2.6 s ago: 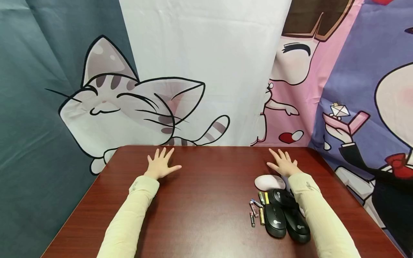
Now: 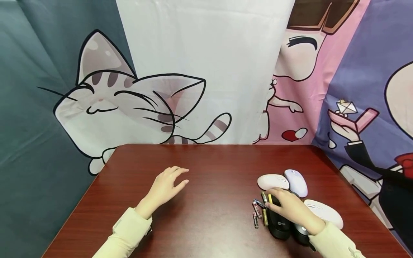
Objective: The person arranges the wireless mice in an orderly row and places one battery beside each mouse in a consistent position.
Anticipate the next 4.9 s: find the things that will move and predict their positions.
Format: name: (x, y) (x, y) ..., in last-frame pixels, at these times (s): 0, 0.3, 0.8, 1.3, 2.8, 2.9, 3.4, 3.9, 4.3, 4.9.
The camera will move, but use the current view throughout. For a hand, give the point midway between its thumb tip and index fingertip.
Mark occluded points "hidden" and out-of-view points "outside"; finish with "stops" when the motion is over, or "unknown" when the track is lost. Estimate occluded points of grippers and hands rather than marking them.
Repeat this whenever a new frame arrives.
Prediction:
black wireless mouse: (278, 223) (278, 223) (278, 223) (277, 222) (262, 202) (258, 198) (219, 176) (184, 167) (183, 168) (178, 174)
left hand: (187, 177) (181, 181) (174, 186) (174, 189) (169, 193) (168, 194) (162, 195) (159, 193) (155, 195) (154, 198)
right hand: (265, 199) (267, 211) (273, 229) (275, 227) (258, 205) (253, 201) (214, 182) (179, 169) (178, 169) (173, 178)

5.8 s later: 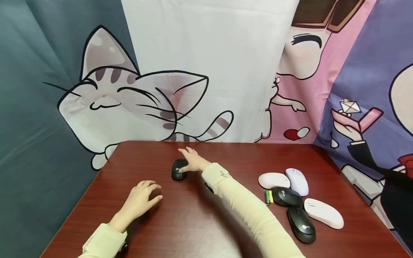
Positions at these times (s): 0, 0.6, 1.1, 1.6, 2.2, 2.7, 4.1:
white wireless mouse: (324, 213) (324, 213) (324, 213) (324, 213) (324, 213) (322, 212) (319, 206)
left hand: (160, 193) (180, 167) (185, 164) (186, 166) stops
right hand: (178, 160) (193, 148) (218, 155) (242, 159) (289, 184) (313, 211) (313, 204)

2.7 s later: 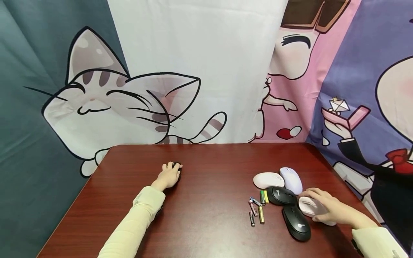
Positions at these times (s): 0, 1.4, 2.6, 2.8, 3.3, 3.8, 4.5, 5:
white wireless mouse: (316, 210) (313, 204) (239, 162) (227, 157) (212, 161) (204, 168) (200, 174) (200, 174)
right hand: (307, 210) (307, 202) (234, 155) (223, 150) (207, 152) (200, 160) (195, 166) (197, 166)

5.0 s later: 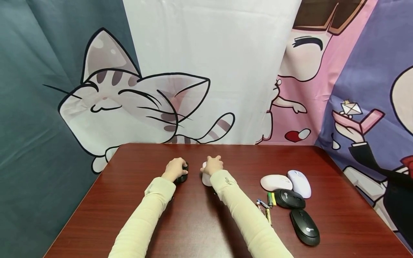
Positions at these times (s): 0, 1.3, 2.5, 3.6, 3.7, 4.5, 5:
black wireless mouse: (305, 227) (305, 227) (305, 227) (302, 225) (302, 225) (272, 194) (252, 176)
left hand: (186, 170) (185, 169) (217, 171) (217, 174) stops
right hand: (204, 166) (263, 150) (291, 204) (298, 227) (298, 228) (268, 197) (247, 177)

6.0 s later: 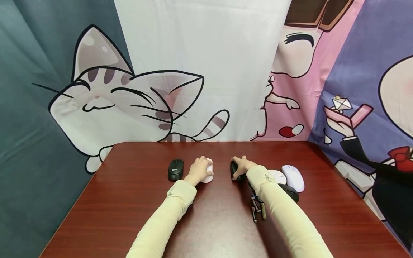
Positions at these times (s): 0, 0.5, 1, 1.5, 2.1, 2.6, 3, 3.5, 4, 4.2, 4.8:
black wireless mouse: (288, 193) (288, 193) (288, 193) (288, 193) (288, 193) (282, 190) (280, 189) (286, 202) (283, 199) (281, 199) (278, 201)
left hand: (212, 170) (214, 170) (213, 168) (206, 170) (186, 172) (175, 171) stops
right hand: (232, 170) (232, 170) (234, 166) (247, 167) (276, 182) (279, 192) (278, 194) (287, 203) (282, 200) (282, 200) (281, 203)

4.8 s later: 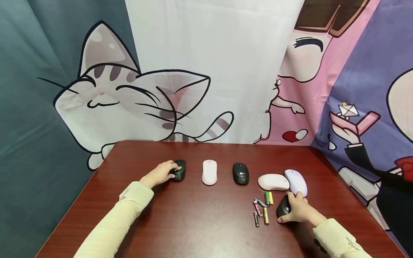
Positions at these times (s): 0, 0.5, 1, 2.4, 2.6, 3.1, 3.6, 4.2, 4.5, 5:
black wireless mouse: (285, 207) (280, 200) (247, 184) (166, 207) (168, 208) stops
right hand: (284, 208) (276, 203) (243, 184) (160, 215) (162, 215) (161, 215) (168, 203) (198, 187) (211, 183) (228, 175)

